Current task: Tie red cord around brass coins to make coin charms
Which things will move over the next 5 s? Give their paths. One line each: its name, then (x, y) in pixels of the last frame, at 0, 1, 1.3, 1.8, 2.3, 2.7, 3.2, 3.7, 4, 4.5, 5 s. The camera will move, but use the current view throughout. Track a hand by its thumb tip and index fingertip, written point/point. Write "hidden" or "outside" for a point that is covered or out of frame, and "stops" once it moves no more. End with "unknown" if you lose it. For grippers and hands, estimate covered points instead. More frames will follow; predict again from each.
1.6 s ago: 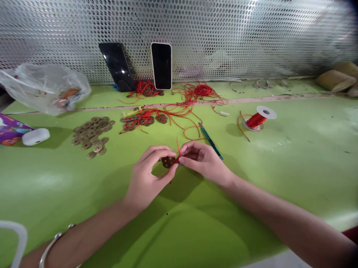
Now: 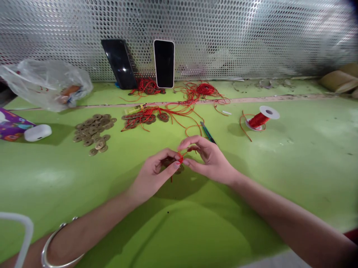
brass coin charm with red cord: (176, 164) (175, 159) (172, 161) (171, 162) (172, 162) (172, 160) (170, 160) (170, 161) (175, 165) (172, 164) (166, 172)
left hand: (182, 163)/(181, 164) (179, 163)/(177, 159) (179, 162)/(176, 161) (176, 161)/(175, 159) (177, 160)/(178, 155) (177, 159)/(177, 156) (176, 158)/(177, 159) (175, 157)/(175, 156) (182, 164)/(176, 157) (175, 159)/(171, 165) (180, 176)/(175, 172)
right hand: (184, 162)/(183, 149) (180, 155)/(185, 157) (180, 156)/(183, 159) (178, 160)/(179, 160) (178, 159)/(179, 161) (178, 161)/(177, 163) (183, 159)/(182, 155) (182, 160)/(179, 157) (185, 160)/(174, 147) (182, 168)/(171, 157) (178, 177)/(176, 169)

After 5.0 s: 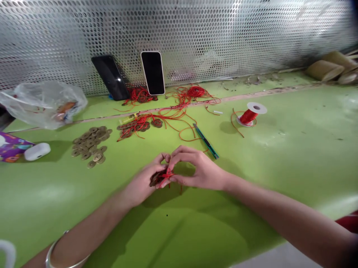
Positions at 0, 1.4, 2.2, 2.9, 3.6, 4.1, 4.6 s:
brass coin charm with red cord: (161, 177) (163, 186) (171, 165) (171, 168) stops
left hand: (175, 180)/(170, 176) (166, 156)/(178, 154) (169, 156)/(174, 155) (173, 163)/(177, 158) (174, 162)/(176, 161) (171, 162)/(174, 159) (173, 160)/(177, 160)
right hand: (173, 180)/(170, 173) (164, 195)/(160, 185) (174, 158)/(176, 160) (173, 162)/(175, 164) (173, 163)/(173, 167) (172, 163)/(172, 167) (173, 161)/(171, 164)

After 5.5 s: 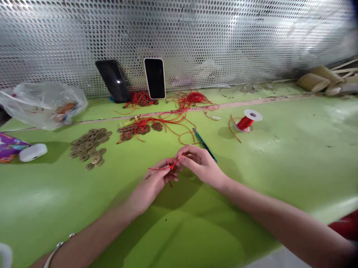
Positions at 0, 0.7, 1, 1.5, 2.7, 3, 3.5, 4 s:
left hand: (174, 166)/(179, 164) (177, 173)/(182, 170) (175, 169)/(177, 165) (168, 162)/(164, 159) (170, 163)/(167, 165) (169, 163)/(167, 165) (172, 163)/(171, 164) (174, 167)/(173, 166)
right hand: (179, 158)/(177, 160) (187, 150)/(187, 161) (190, 146)/(190, 155) (185, 153)/(189, 154) (176, 160)/(173, 156) (176, 160)/(173, 157) (174, 164)/(172, 161) (173, 163)/(175, 165)

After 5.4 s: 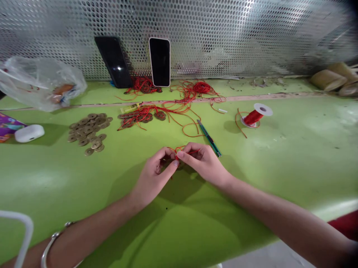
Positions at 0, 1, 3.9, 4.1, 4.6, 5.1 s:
brass coin charm with red cord: (175, 161) (175, 160) (173, 165) (169, 170) (168, 173) (161, 172)
left hand: (180, 160)/(176, 164) (178, 160)/(175, 162) (178, 160)/(173, 162) (172, 166)/(167, 168) (171, 178)/(174, 179) (164, 173)/(167, 171)
right hand: (176, 155)/(181, 161) (176, 155)/(179, 158) (190, 153)/(183, 166) (190, 140)/(184, 142) (171, 163)/(162, 162) (171, 169)/(169, 169)

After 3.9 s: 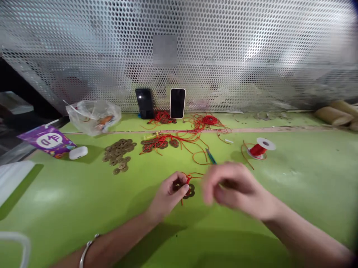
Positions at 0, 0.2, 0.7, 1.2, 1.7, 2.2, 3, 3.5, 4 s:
brass coin charm with red cord: (187, 189) (184, 194) (183, 197) (177, 195) (172, 191) (170, 191) (172, 193) (174, 195) (173, 197)
left hand: (192, 185)/(187, 186) (187, 191)/(182, 191) (186, 202)/(188, 203) (180, 196)/(182, 194) (179, 189)/(181, 186) (180, 190)/(180, 189) (179, 192)/(183, 189) (180, 194)/(185, 191) (179, 197)/(184, 194)
right hand: (203, 180)/(199, 191) (203, 168)/(197, 169) (185, 188)/(177, 186) (185, 193)/(183, 194) (180, 212)/(185, 211) (187, 207)/(181, 202) (186, 204)/(178, 205) (186, 201)/(188, 196) (185, 200)/(177, 191)

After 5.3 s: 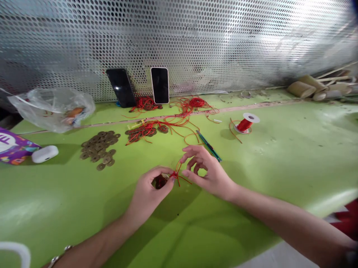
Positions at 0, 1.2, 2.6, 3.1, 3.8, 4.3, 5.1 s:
brass coin charm with red cord: (164, 180) (159, 180) (159, 182) (156, 180) (154, 174) (159, 176) (161, 177)
left hand: (175, 179)/(176, 177) (171, 174)/(171, 179) (170, 175)/(171, 180) (167, 175)/(167, 179) (165, 171)/(162, 176) (167, 172)/(166, 173) (169, 173)/(168, 174)
right hand: (183, 173)/(182, 159) (150, 85)/(170, 77) (150, 85)/(166, 70) (150, 85)/(167, 71) (175, 149)/(174, 151) (173, 178)/(175, 177) (186, 177)/(186, 183)

